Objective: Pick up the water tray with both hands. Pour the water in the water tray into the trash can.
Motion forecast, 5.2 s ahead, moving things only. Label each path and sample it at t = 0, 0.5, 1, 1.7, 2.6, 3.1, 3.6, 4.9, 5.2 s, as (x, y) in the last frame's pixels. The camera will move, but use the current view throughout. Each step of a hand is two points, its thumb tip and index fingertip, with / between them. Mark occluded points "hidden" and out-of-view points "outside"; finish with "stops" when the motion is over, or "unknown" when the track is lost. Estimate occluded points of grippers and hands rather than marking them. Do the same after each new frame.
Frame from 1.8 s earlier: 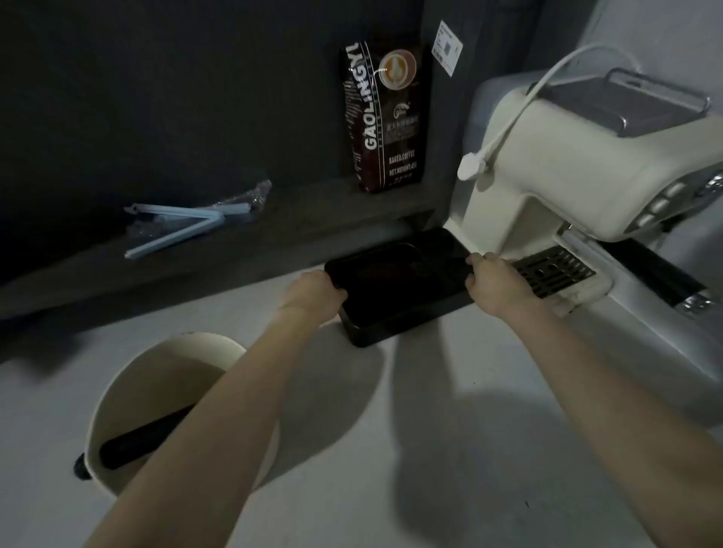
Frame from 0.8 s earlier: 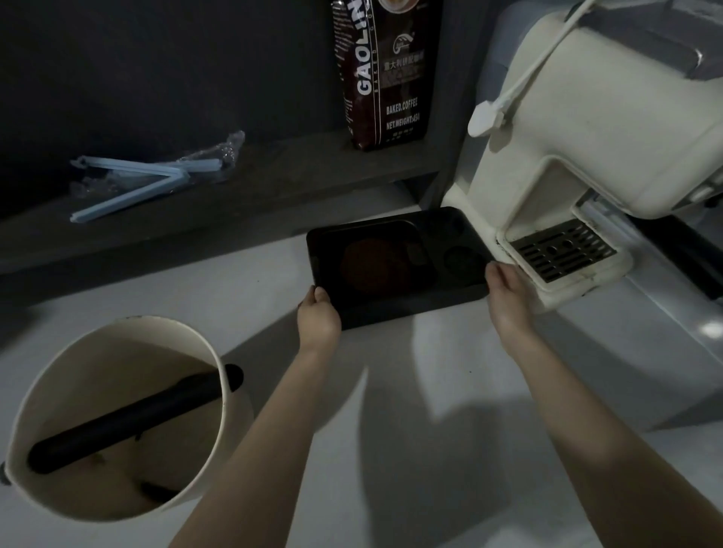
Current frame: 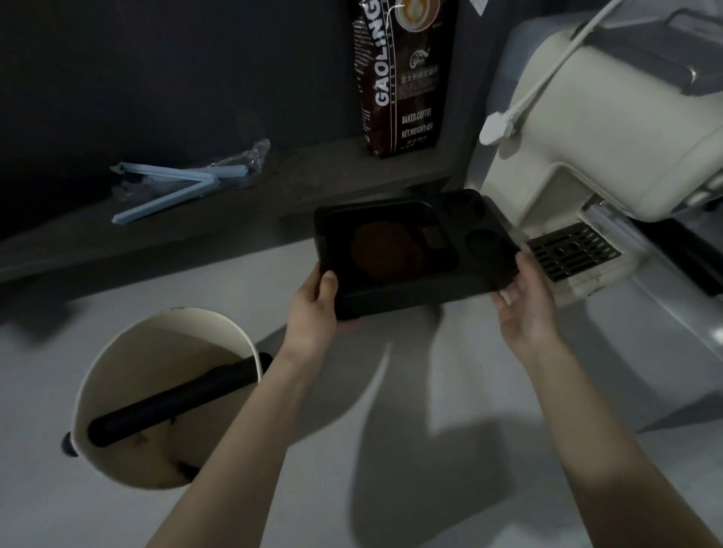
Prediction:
black rectangular water tray: (418, 251) (396, 232) (363, 234) (332, 256) (332, 199) (300, 187) (278, 170) (188, 144) (170, 143)
cream trash can with black crossbar: (172, 399) (172, 399) (172, 399) (180, 415) (176, 342) (188, 331) (187, 331) (181, 335) (181, 336)
left hand: (330, 271)/(335, 254) (293, 260)/(305, 242) (129, 320)/(127, 293) (101, 400)/(138, 423) (117, 329)/(133, 355) (127, 327)/(150, 343) (126, 330)/(152, 340) (127, 327)/(130, 357) (127, 327)/(126, 357)
right hand: (514, 255)/(515, 242) (439, 242)/(443, 235) (407, 235)/(419, 229) (389, 238)/(386, 235) (369, 171)/(399, 165) (335, 142)/(362, 136) (288, 113)/(332, 93) (146, 81)/(210, 27) (119, 86)/(189, 20)

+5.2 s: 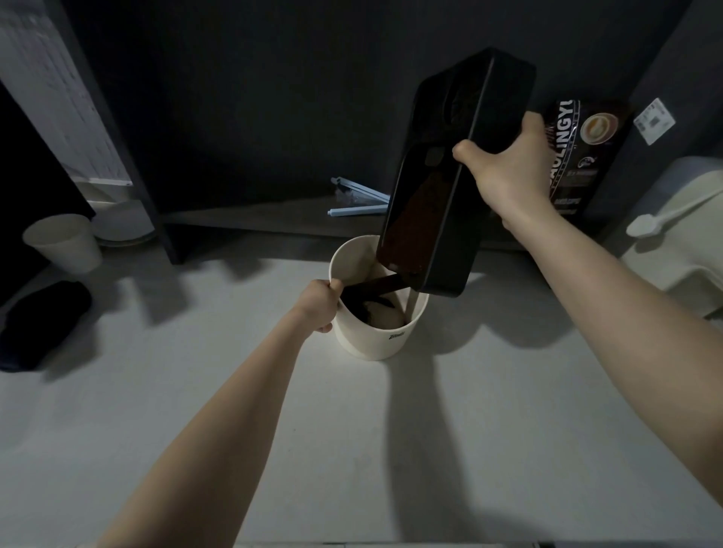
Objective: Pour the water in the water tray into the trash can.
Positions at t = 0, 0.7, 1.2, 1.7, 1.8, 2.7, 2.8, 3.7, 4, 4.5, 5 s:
black rectangular water tray: (452, 175) (440, 172) (432, 171) (426, 169) (423, 169) (410, 168) (408, 169) (389, 173) (381, 176) (376, 181) (353, 202)
right hand: (457, 141)/(496, 116) (434, 140)/(480, 110) (422, 141)/(468, 109) (412, 144)/(459, 106) (410, 144)/(458, 105) (392, 150)/(444, 98) (390, 152)/(442, 98) (364, 165)/(410, 101) (357, 174)/(400, 100) (350, 190)/(384, 106) (330, 217)/(343, 130)

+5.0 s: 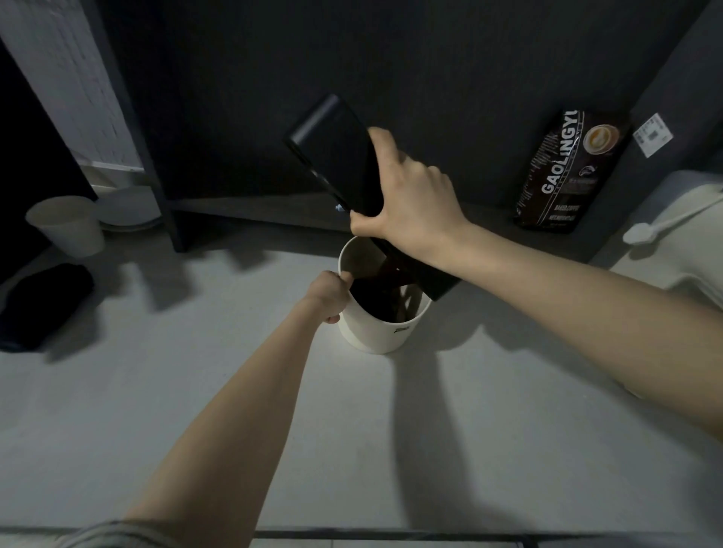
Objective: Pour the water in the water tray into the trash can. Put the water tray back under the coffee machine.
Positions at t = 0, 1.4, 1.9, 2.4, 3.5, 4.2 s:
black rectangular water tray: (373, 194) (449, 175) (519, 198) (558, 241) (546, 311) (536, 310)
left hand: (344, 278)/(340, 293) (342, 272)/(341, 293) (416, 232)/(400, 241) (481, 260)/(481, 270) (496, 316)/(496, 321) (486, 324)/(481, 324)
right hand: (349, 208)/(367, 124) (442, 169)/(493, 117) (555, 184)/(590, 194) (596, 244)/(597, 257) (574, 323)/(568, 328) (566, 328)/(570, 336)

